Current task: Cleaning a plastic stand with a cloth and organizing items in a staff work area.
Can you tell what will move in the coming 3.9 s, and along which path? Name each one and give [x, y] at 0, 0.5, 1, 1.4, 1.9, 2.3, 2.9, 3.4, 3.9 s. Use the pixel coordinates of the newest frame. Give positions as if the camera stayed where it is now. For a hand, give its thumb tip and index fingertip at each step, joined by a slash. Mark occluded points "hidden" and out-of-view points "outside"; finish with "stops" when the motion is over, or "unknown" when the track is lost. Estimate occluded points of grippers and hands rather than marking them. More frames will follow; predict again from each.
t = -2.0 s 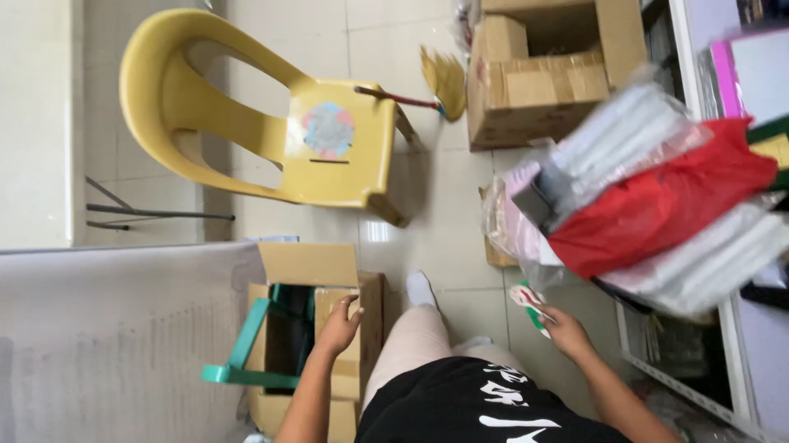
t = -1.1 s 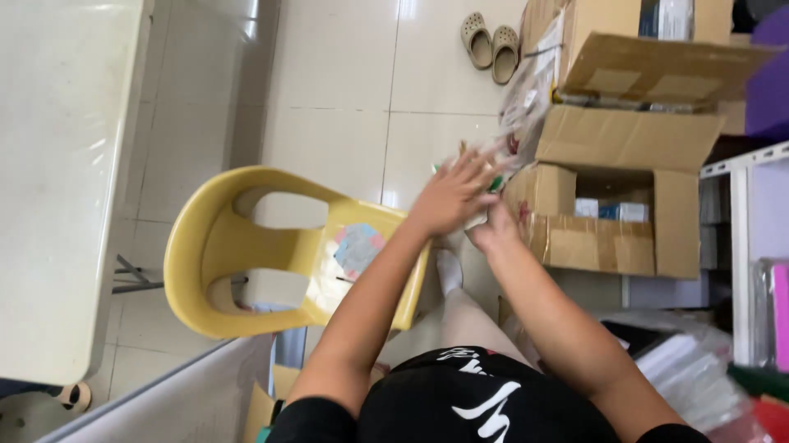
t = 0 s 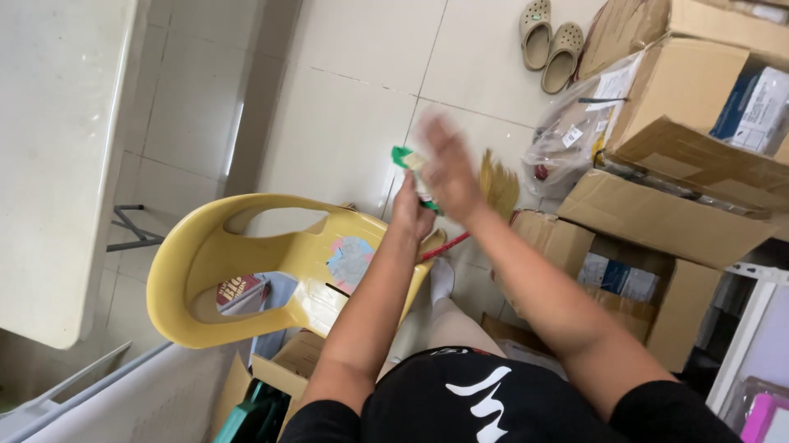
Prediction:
green and white round cloth: [413, 172] [431, 187] [432, 192] [442, 198] [419, 200] [359, 199] [298, 303] [306, 360] [324, 366]
straw broom with red handle: [481, 215] [481, 215] [481, 215] [481, 215] [481, 215] [457, 227] [461, 237] [475, 241] [431, 341]
left hand: [408, 171]/[428, 167] [411, 172]/[403, 178] [415, 173]/[433, 175] [418, 169]/[429, 166] [401, 183]/[422, 181] [347, 199]/[359, 202] [292, 299]/[291, 290] [296, 366]/[298, 345] [315, 370]/[320, 348]
right hand: [426, 166]/[427, 126] [435, 176]/[425, 174] [433, 184]/[433, 143] [451, 186]/[445, 181] [405, 205]/[398, 169] [434, 240]/[442, 215] [397, 262]/[406, 253] [457, 276]/[454, 273] outside/[420, 439]

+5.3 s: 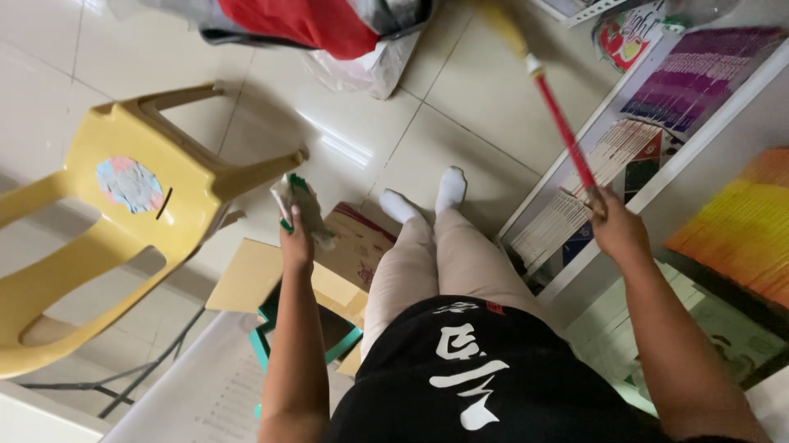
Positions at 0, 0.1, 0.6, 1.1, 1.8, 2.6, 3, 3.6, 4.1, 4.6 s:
green and white round cloth: [303, 207] [305, 202] [298, 203] [298, 198] [299, 189] [278, 204] [263, 222] [262, 223] [245, 247] [210, 224]
straw broom with red handle: [545, 89] [563, 59] [500, 70] [450, 105] [493, 119] [433, 136] [310, 158] [253, 173] [272, 157] [106, 74]
left hand: [294, 208]/[296, 199] [297, 201]/[294, 191] [290, 202]/[286, 193] [293, 198]/[288, 186] [294, 187]/[288, 178] [275, 208]/[268, 196] [263, 228]/[258, 221] [262, 227]/[259, 223] [242, 251]/[253, 244] [207, 229]/[209, 224]
right hand: [588, 220]/[593, 189] [583, 182]/[596, 156] [576, 188]/[578, 165] [529, 186]/[529, 167] [540, 200]/[541, 196] [471, 189]/[476, 195] [365, 155]/[367, 159] [390, 160]/[397, 161] [328, 122]/[323, 127] [253, 76]/[238, 48]

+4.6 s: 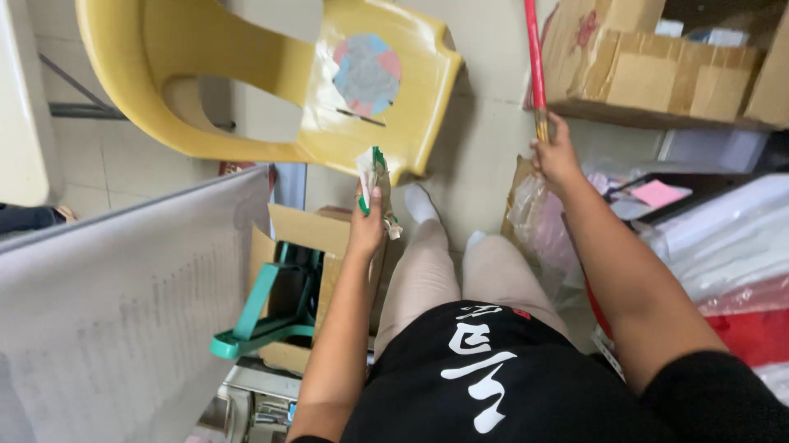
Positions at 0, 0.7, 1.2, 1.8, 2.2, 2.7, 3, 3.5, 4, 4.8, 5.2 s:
green and white round cloth: [376, 182] [397, 26] [436, 28] [422, 32] [422, 41] [416, 34] [406, 17] [349, 83] [359, 77] [397, 97] [469, 195]
straw broom with red handle: [534, 49] outside [453, 5] outside outside outside outside outside [489, 33] [508, 21] [508, 21]
yellow plastic chair: [284, 80] [284, 80] [276, 99] [274, 82] [271, 80] [268, 72] [282, 59] [257, 70] stops
left hand: [376, 189]/[368, 172] [399, 36]/[390, 23] [436, 25]/[420, 48] [422, 34]/[410, 53] [423, 40]/[409, 60] [418, 35]/[405, 58] [409, 15]/[396, 30] [350, 82]/[332, 90] [358, 77]/[342, 89] [386, 102]/[390, 112] [405, 167]/[411, 165]
right hand: [536, 139]/[552, 109] [522, 37]/[523, 11] outside/[527, 3] outside outside outside outside outside [622, 50]/[592, 42] [470, 103]/[477, 95] [475, 186]/[469, 177]

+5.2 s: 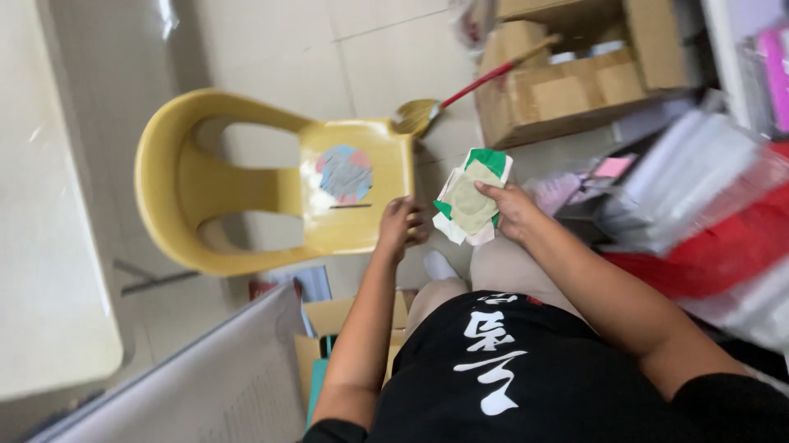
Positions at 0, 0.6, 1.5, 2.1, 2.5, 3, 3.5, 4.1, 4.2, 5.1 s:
green and white round cloth: [472, 197] [633, 214] outside [473, 208] [421, 200] [492, 123] [496, 88] [487, 79] stops
left hand: [411, 197]/[414, 198] [521, 190]/[526, 179] [463, 215]/[455, 199] [405, 229]/[405, 220] [333, 264]/[333, 257] [341, 239]/[343, 233] [350, 212]/[351, 204] [409, 196]/[416, 190] [427, 199]/[429, 190] [569, 174]/[559, 172]
right hand: [474, 186]/[465, 183] [743, 229]/[703, 206] outside [485, 209]/[478, 198] [420, 191]/[416, 183] [494, 108]/[499, 102] [517, 63]/[518, 60] [688, 230]/[688, 220] [684, 229]/[686, 219] [638, 189]/[609, 165]

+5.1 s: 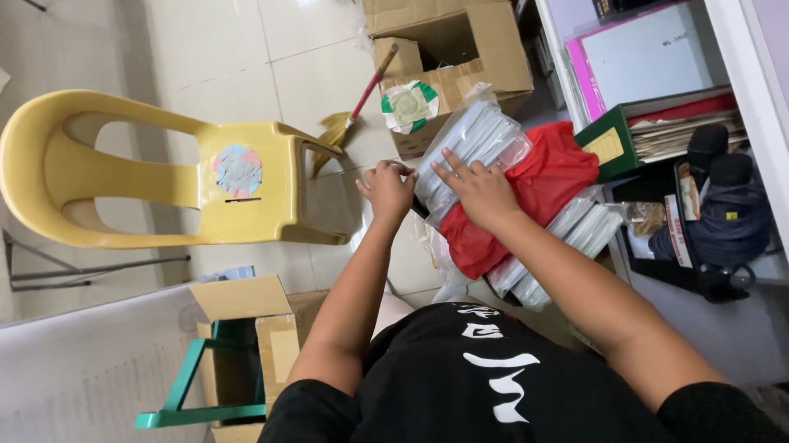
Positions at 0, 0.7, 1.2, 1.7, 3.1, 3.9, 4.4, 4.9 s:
plastic-wrapped pack of white paper: [454, 138] [446, 137] [443, 118] [272, 107] [227, 199] stops
plastic-wrapped pack of white paper: [471, 148] [471, 148] [471, 148] [471, 148] [404, 152] [363, 99] [144, 120] [208, 205]
left hand: [417, 177]/[410, 175] [427, 170]/[397, 152] [418, 111]/[411, 112] [164, 31]/[183, 41] [388, 213]/[382, 185] [397, 120]/[387, 100] [202, 141]/[205, 138] [227, 250]/[238, 252]
right hand: [465, 189]/[437, 166] [471, 197]/[453, 182] [478, 200]/[454, 183] [497, 213]/[466, 193] [457, 223]/[426, 188] [458, 219]/[435, 191] [462, 205]/[437, 182] [460, 211]/[436, 184]

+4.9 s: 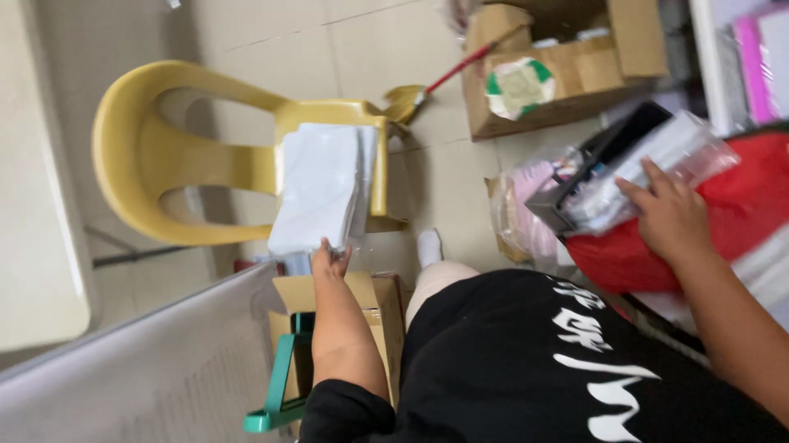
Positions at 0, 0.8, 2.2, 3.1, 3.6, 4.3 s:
plastic-wrapped pack of white paper: [318, 191] [364, 159] stops
plastic-wrapped pack of white paper: [647, 172] [625, 131] [450, 36] [313, 174] [339, 177] [339, 177]
left hand: [322, 237]/[329, 238] [626, 212]/[590, 129] [403, 35]/[404, 54] [321, 230]/[329, 242] [495, 149]/[489, 115] [635, 252]/[662, 187]
right hand: [649, 216]/[620, 183] [630, 225]/[658, 171] [632, 225]/[642, 210] [642, 247]/[652, 227] [717, 263]/outside [682, 243]/[731, 247]

